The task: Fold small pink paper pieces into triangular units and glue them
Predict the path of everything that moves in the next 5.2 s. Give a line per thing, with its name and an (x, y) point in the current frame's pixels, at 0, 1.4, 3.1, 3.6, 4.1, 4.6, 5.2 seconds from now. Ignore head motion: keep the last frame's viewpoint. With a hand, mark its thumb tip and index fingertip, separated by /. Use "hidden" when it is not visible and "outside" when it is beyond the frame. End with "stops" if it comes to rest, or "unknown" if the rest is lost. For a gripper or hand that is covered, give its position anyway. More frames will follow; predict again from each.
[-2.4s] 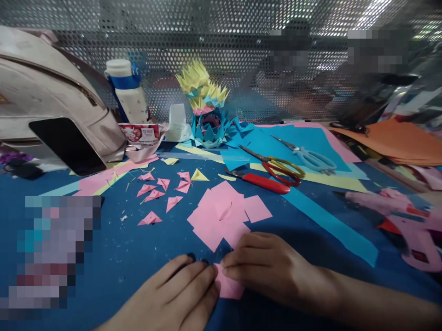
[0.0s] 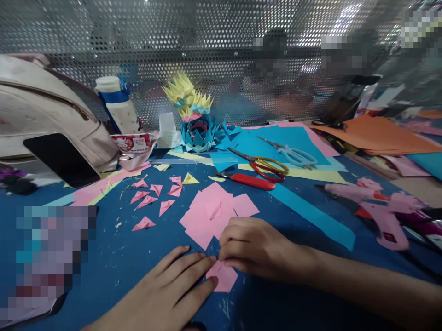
small pink folded paper piece: (222, 275) (216, 282) (228, 286) (225, 281) stops
left hand: (209, 330)/(215, 280) (189, 288)/(221, 285) outside (210, 325)/(227, 306) (209, 319)/(224, 296) stops
right hand: (224, 265)/(220, 261) (226, 271)/(227, 275) (229, 265)/(223, 277) (232, 257)/(229, 265) (230, 250)/(227, 258) (234, 249)/(228, 259) (232, 245)/(229, 258)

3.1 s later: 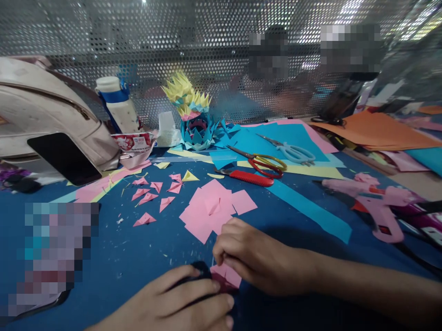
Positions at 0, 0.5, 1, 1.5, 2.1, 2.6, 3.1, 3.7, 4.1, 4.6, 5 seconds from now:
left hand: outside/(234, 318) (208, 313)/(225, 296) (208, 307)/(222, 287) (208, 313)/(222, 288) (209, 311)/(222, 288) (212, 317)/(224, 286) (211, 316)/(224, 285) (210, 320)/(224, 286) (211, 323)/(222, 286) (210, 321)/(226, 295) (209, 322)/(229, 292)
right hand: (227, 256)/(221, 268) (230, 250)/(226, 257) (228, 242)/(224, 250) (231, 242)/(225, 251) (229, 238)/(226, 250) (242, 269)/(241, 254) (241, 276)/(238, 263) (238, 269)/(235, 258) (238, 272)/(235, 262) (241, 280)/(239, 262) (237, 268)/(237, 261)

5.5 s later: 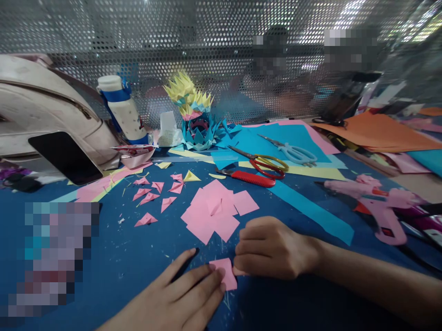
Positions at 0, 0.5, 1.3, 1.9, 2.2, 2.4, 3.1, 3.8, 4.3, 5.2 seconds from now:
left hand: (217, 318)/(227, 287) (217, 317)/(226, 287) (219, 321)/(225, 288) (217, 324)/(224, 290) (217, 320)/(224, 289) (216, 312)/(225, 288) (216, 314)/(225, 287) (217, 313)/(226, 288) (205, 308)/(223, 287) (201, 295)/(221, 277)
right hand: (235, 266)/(245, 264) (235, 273)/(235, 269) (239, 277)/(235, 273) (236, 275)/(233, 272) (237, 287)/(233, 273) (242, 296)/(232, 279) (241, 275)/(231, 267) (244, 282)/(230, 278) (250, 306)/(231, 290) (237, 316)/(219, 288)

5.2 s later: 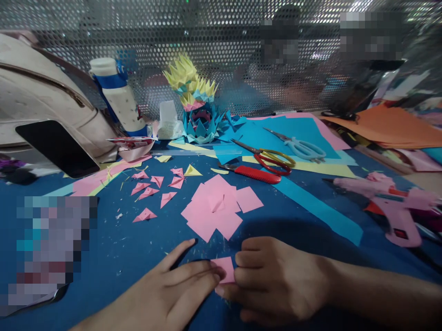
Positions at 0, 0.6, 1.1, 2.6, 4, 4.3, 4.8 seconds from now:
small pink folded paper piece: (224, 273) (225, 275) (224, 274) (223, 278) (220, 280) (225, 281) (227, 286)
left hand: (203, 297)/(223, 278) (210, 325)/(225, 302) (201, 305)/(216, 285) (211, 317)/(218, 271) (201, 291)/(211, 277) (211, 317)/(222, 298) (215, 327)/(230, 312)
right hand: (241, 322)/(221, 289) (253, 269)/(236, 270) (255, 284)/(248, 288) (241, 294)/(224, 275) (231, 281)/(217, 280) (221, 283)/(207, 256) (217, 258)/(224, 263)

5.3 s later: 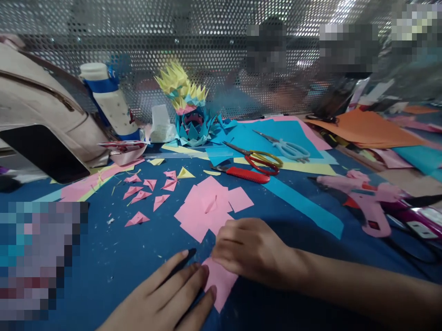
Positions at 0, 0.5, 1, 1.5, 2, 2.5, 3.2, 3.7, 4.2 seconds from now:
left hand: (207, 319)/(214, 294) (197, 307)/(211, 285) (196, 308)/(211, 287) (198, 304)/(212, 284) (199, 316)/(212, 286) (200, 311)/(210, 286) (202, 313)/(214, 291) (204, 321)/(216, 296) (203, 317)/(213, 287)
right hand: (216, 260)/(213, 256) (222, 256)/(217, 260) (224, 255)/(219, 261) (223, 261)/(217, 262) (221, 269)/(219, 260) (225, 277)/(210, 259) (215, 257)/(217, 254) (218, 261)/(220, 264) (232, 268)/(235, 268)

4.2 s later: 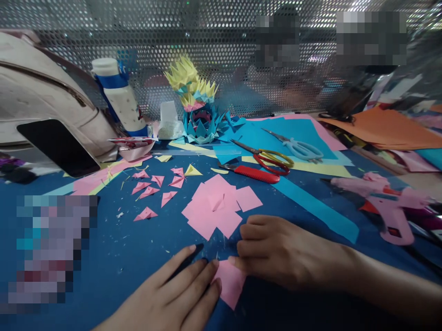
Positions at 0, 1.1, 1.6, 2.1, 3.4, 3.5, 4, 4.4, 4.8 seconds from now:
left hand: (211, 315)/(221, 286) (212, 315)/(222, 290) (212, 318)/(230, 303) (206, 303)/(222, 284) outside/(220, 276) outside/(220, 278) (213, 319)/(222, 277) (213, 311)/(220, 276) outside/(220, 277)
right hand: (241, 268)/(244, 269) (236, 270)/(237, 273) (229, 251)/(229, 254) (229, 254)/(224, 254) (232, 257)/(228, 259) (233, 254)/(228, 258) (235, 258)/(235, 257) (230, 252)/(230, 252) (229, 251)/(226, 256)

